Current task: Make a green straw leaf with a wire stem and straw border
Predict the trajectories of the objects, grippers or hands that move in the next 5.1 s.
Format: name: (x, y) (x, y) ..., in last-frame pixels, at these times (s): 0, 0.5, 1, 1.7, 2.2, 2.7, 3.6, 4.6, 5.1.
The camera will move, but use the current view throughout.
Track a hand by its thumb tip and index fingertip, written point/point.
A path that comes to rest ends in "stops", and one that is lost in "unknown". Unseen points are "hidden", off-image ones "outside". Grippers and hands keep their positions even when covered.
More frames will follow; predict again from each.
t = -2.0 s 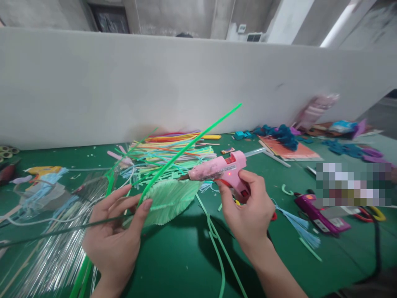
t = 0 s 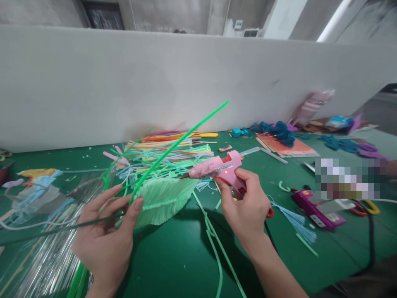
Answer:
pink hot glue gun: (223, 168) (226, 167) (229, 165) (227, 165) (228, 165) (240, 164) hidden hidden hidden
bright green border straw: (174, 146) (174, 146) (174, 145) (173, 146) (174, 146) (175, 147) (163, 171) stops
left hand: (138, 194)/(128, 193) (138, 194)/(118, 184) (139, 195)/(123, 190) (139, 195)/(119, 186) (138, 194)/(124, 190) (137, 194)/(126, 189) (138, 193)/(115, 177) (131, 190)/(110, 177) (129, 189)/(109, 175)
right hand: (221, 179)/(231, 173) (223, 178)/(234, 172) (226, 177)/(237, 169) (225, 176)/(236, 169) (226, 177)/(236, 169) (233, 166)/(246, 171) (171, 167)/(162, 173) (182, 170)/(170, 174) (180, 170)/(167, 175)

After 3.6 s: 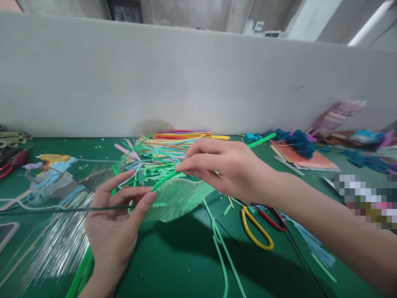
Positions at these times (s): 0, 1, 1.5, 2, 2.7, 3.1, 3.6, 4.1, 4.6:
left hand: (152, 189)/(131, 170) (146, 186)/(126, 170) (144, 184)/(125, 168) stops
right hand: (191, 167)/(180, 172) (200, 171)/(188, 174) (198, 171)/(183, 174) (198, 172)/(181, 173) (204, 174)/(193, 174) (212, 170)/(192, 173) (213, 170)/(191, 174) (220, 167)/(199, 171) (218, 165)/(195, 172)

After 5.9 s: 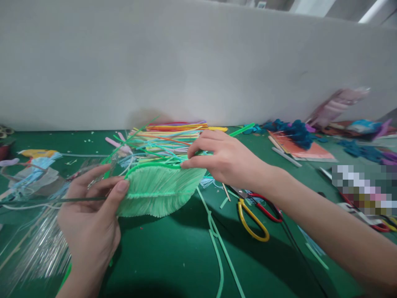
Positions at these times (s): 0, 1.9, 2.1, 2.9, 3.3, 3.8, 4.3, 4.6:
light green leaf with wire stem: (160, 190) (161, 186) (161, 184) (146, 192) (143, 197) (149, 204) stops
bright green border straw: (177, 166) (167, 167) (163, 167) (149, 175) (141, 180) (143, 190) stops
right hand: (203, 155)/(185, 166) (197, 160)/(175, 170) (193, 161)/(171, 172) (182, 162)/(163, 177) (168, 164)/(154, 178) (155, 177)/(160, 186) (160, 175)/(164, 187) (161, 175)/(162, 186)

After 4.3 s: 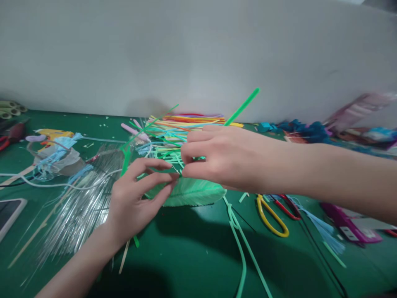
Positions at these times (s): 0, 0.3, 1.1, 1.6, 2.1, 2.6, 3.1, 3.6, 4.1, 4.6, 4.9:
left hand: (169, 180)/(175, 180) (170, 181)/(175, 181) (177, 176)/(180, 170) (182, 177)/(180, 174) (184, 176)/(181, 170) (182, 176)/(179, 172) (150, 175)/(147, 162) (120, 189)/(119, 210) (177, 224)/(176, 234) (184, 232)/(189, 237) (151, 186)/(149, 179)
right hand: (200, 162)/(202, 175) (202, 162)/(200, 174) (208, 155)/(210, 166) (205, 152)/(208, 165) (207, 152)/(205, 165) (205, 153)/(206, 166) (211, 153)/(209, 166) (213, 153)/(209, 166) (211, 154)/(209, 167) stops

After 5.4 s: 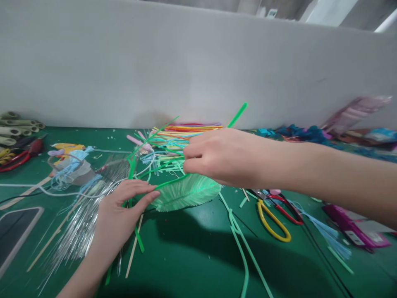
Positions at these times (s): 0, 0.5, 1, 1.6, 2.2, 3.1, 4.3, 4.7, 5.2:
light green leaf with wire stem: (184, 193) (183, 194) (182, 195) (181, 197) (181, 197) (181, 198) (214, 172) (185, 187) (184, 188)
bright green border straw: (183, 177) (184, 178) (184, 179) (184, 180) (184, 181) (184, 182) (242, 197) (226, 192) (224, 192)
left hand: (157, 191)/(155, 190) (158, 197)/(155, 190) (144, 190)/(152, 193) (143, 191)/(146, 202) (142, 192)/(145, 201) (143, 193)/(145, 203) (196, 217)/(204, 187) (178, 179)/(164, 166) (185, 185)/(160, 171)
right hand: (206, 162)/(206, 173) (209, 162)/(207, 174) (209, 164)/(206, 175) (209, 164)/(205, 175) (211, 165)/(207, 175) (212, 167)/(209, 177) (213, 221)/(203, 196) (229, 226)/(215, 213) (236, 191)/(230, 197)

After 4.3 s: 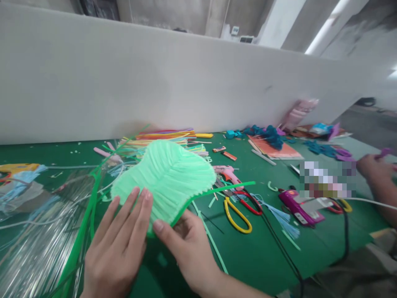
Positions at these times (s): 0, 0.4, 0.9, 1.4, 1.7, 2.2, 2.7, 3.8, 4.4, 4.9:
light green leaf with wire stem: (164, 180) (139, 199) (139, 200) (139, 200) (138, 201) (141, 206) (148, 213) (139, 207) (141, 208) (145, 210)
bright green border straw: (189, 201) (182, 198) (181, 197) (180, 198) (180, 198) (182, 200) (189, 210) (181, 202) (183, 204) (186, 205)
left hand: (149, 228)/(152, 197) (132, 192)/(126, 179) (140, 197)/(121, 184) (140, 200)/(123, 186) (140, 200)/(122, 186) (142, 202)/(126, 188) (149, 206)/(132, 192) (144, 203)/(124, 189) (142, 204)/(126, 192) (146, 205)/(128, 192)
right hand: (148, 231)/(153, 206) (173, 232)/(167, 220) (187, 196)/(186, 202) (185, 208)/(183, 205) (178, 216)/(185, 214) (181, 207)/(187, 219) (209, 191)/(205, 201) (193, 211)/(188, 196) (195, 204)/(192, 193) (184, 205)/(185, 209)

